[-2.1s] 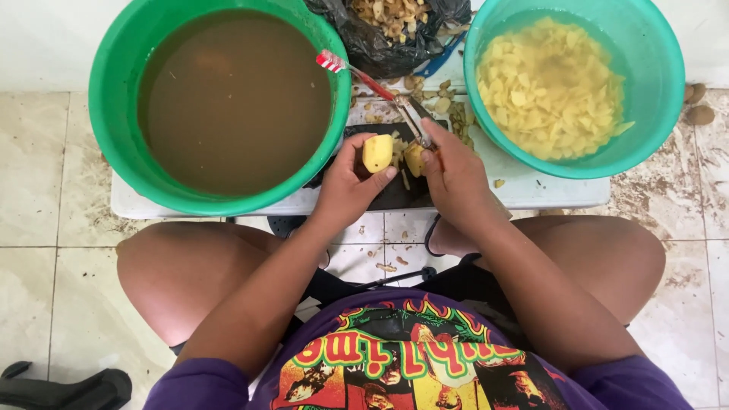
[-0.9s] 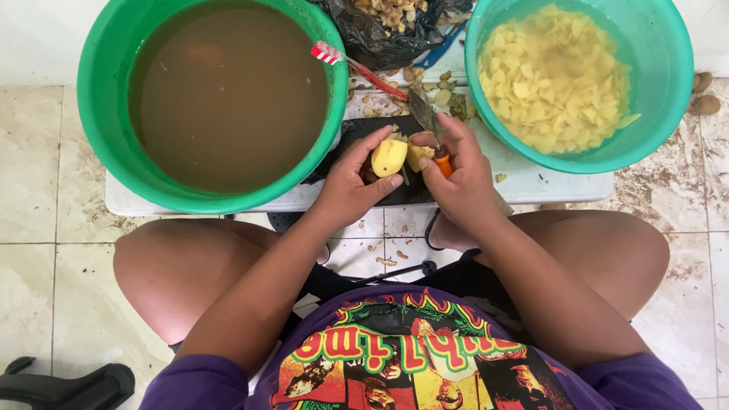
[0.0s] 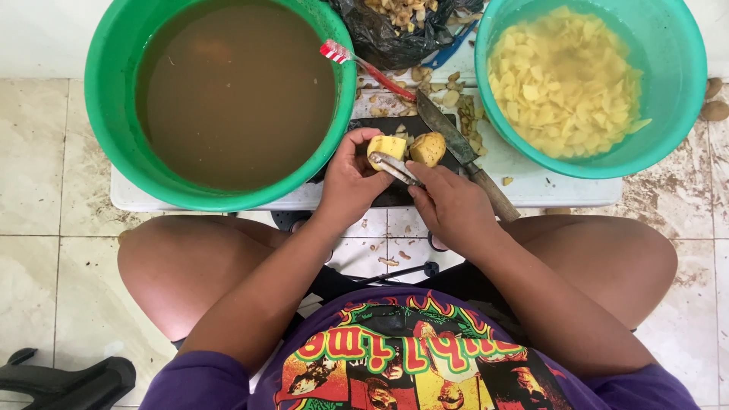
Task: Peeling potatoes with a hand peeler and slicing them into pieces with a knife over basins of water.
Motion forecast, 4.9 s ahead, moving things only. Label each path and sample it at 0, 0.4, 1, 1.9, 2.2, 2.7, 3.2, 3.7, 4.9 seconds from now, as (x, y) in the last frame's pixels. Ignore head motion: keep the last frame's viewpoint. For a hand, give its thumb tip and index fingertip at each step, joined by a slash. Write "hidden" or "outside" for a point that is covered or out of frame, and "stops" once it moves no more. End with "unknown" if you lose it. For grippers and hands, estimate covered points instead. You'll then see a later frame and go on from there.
metal peeler with orange handle: (403, 173) (414, 156) (431, 133) (430, 130) (412, 149) (414, 159) (406, 169) (424, 138) (427, 131)
right hand: (411, 190)/(411, 167) (420, 173)/(420, 151) (438, 159)/(420, 142) (438, 161)/(424, 139) (424, 172)/(422, 143) (423, 174)/(422, 149) (417, 184)/(416, 162) (430, 160)/(417, 143) (438, 156)/(420, 137)

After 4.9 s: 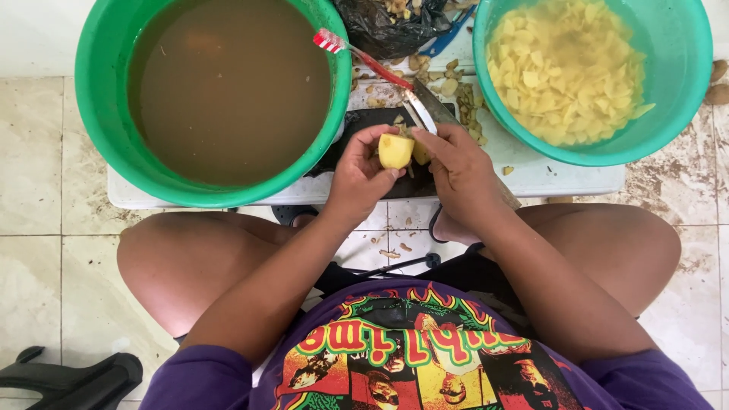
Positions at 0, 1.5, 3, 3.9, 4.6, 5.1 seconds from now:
metal peeler with orange handle: (425, 121) (411, 147) (418, 128) (399, 159) (435, 143) (425, 138)
mostly peeled potato half: (395, 150) (383, 150) (389, 159) (375, 152) (386, 151) (391, 158)
right hand: (437, 146)/(418, 127) (418, 161)/(418, 136) (433, 153)/(411, 137) (407, 179)/(405, 155) (430, 155)/(438, 114) (429, 155)/(433, 123)

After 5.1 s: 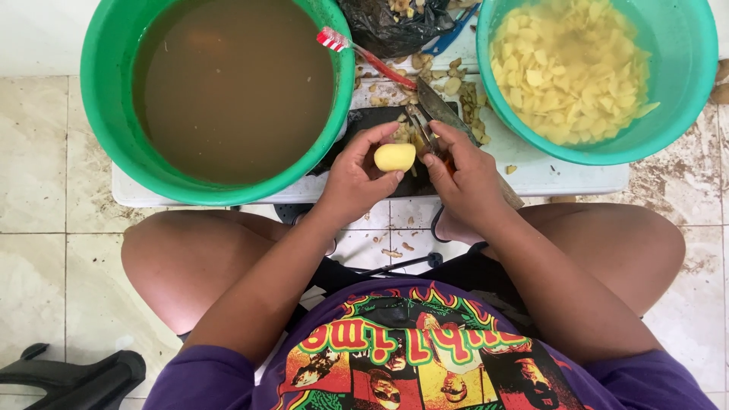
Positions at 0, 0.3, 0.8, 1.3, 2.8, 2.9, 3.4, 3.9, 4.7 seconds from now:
metal peeler with orange handle: (428, 138) (424, 141) (428, 151) (418, 148) (403, 160) (407, 153) (412, 145) (399, 164) (426, 128)
mostly peeled potato half: (394, 157) (393, 160) (404, 159) (395, 163) (384, 158) stops
left hand: (405, 177)/(396, 130) (402, 174)/(398, 134) (408, 171)/(403, 141) (410, 173)/(393, 147) (405, 168)/(394, 140) (410, 165)/(394, 153) (382, 173)/(384, 129) (386, 169)/(386, 125) (389, 172)/(388, 127)
right hand: (433, 154)/(436, 123) (431, 160)/(431, 130) (428, 158)/(426, 132) (420, 164)/(421, 134) (408, 176)/(408, 153) (413, 170)/(412, 147) (420, 162)/(421, 131) (406, 178)/(404, 155) (437, 153)/(414, 132)

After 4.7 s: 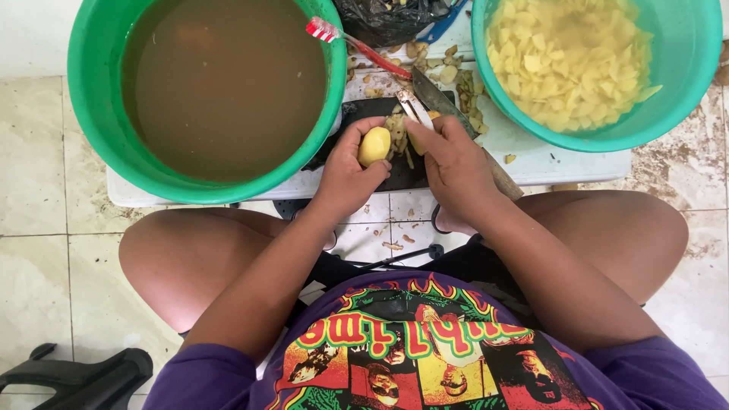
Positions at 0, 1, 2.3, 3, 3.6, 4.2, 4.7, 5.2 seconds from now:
metal peeler with orange handle: (420, 118) (448, 127) (470, 109) (468, 110) (466, 109) (466, 105) (413, 145) (401, 157)
mostly peeled potato half: (375, 146) (381, 145) hidden hidden (345, 154) stops
potato half with brown skin: (423, 132) (423, 132) (423, 132) (423, 132) (429, 129) (405, 119) (380, 124) (381, 128)
left hand: (384, 164)/(381, 119) (389, 165)/(380, 126) (384, 165)/(388, 133) (389, 121)/(391, 122) (422, 133)/(419, 110) (414, 124)/(411, 95) (359, 103)/(383, 100) (353, 108)/(377, 103)
right hand: (431, 143)/(408, 122) (441, 139)/(449, 101) (468, 127)/(477, 89) (468, 127)/(477, 90) (468, 127)/(478, 92) (460, 125)/(471, 89) (419, 159)/(419, 134) (416, 167)/(412, 144)

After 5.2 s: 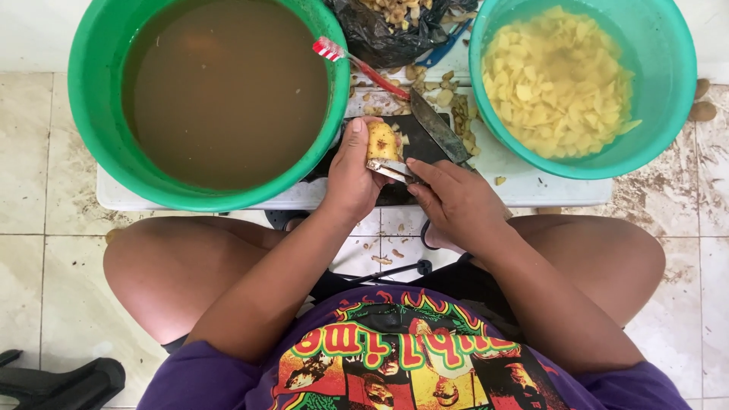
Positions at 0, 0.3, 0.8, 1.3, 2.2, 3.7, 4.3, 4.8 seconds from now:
metal peeler with orange handle: (400, 174) (398, 172) (399, 164) (413, 140) (423, 139) (400, 164) (422, 124) (426, 141)
potato half with brown skin: (382, 145) (383, 144) (390, 152) (401, 164) (373, 142) (380, 147) (407, 168) (389, 148)
left hand: (355, 124)/(378, 121) (355, 126)/(380, 122) (367, 128)/(391, 125) (383, 140)/(400, 141) (357, 122)/(374, 115) (348, 123)/(373, 127) (386, 143)/(401, 147) (374, 129)/(383, 120)
right hand: (413, 184)/(411, 162) (410, 184)/(410, 161) (411, 178)/(410, 157) (426, 158)/(426, 133) (423, 154)/(430, 130) (409, 180)/(412, 159) (432, 144)/(432, 118) (439, 150)/(446, 114)

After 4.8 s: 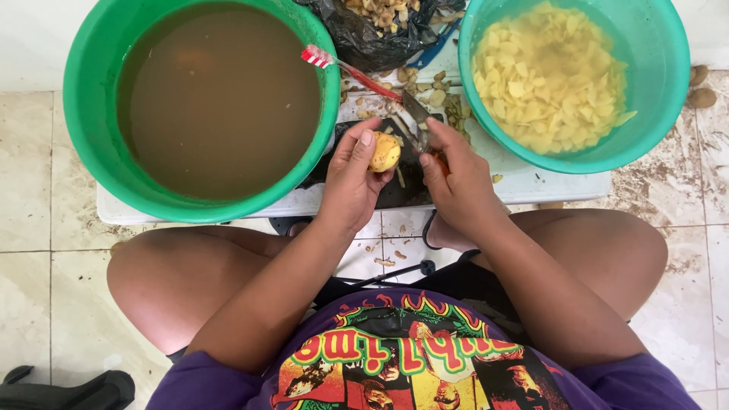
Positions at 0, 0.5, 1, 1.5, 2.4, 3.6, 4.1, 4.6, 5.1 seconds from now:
metal peeler with orange handle: (418, 143) (400, 157) (413, 132) (423, 140) (395, 169) (395, 169) (415, 138) (423, 124) (397, 164)
potato half with brown skin: (383, 151) (380, 152) (372, 146) (378, 152) (369, 148) (376, 157) (386, 163) (371, 153) (364, 148)
left hand: (366, 133)/(375, 124) (362, 131)/(378, 128) (368, 133)/(370, 126) (363, 133)/(372, 128) (352, 122)/(372, 132) (359, 131)/(372, 130) (376, 139)/(384, 134) (353, 134)/(365, 125) (341, 120)/(375, 136)
right hand: (431, 151)/(436, 115) (409, 172)/(408, 149) (428, 157)/(414, 137) (440, 155)/(443, 121) (402, 184)/(404, 164) (404, 186)/(405, 163) (423, 151)/(426, 125) (433, 154)/(411, 128) (405, 184)/(406, 156)

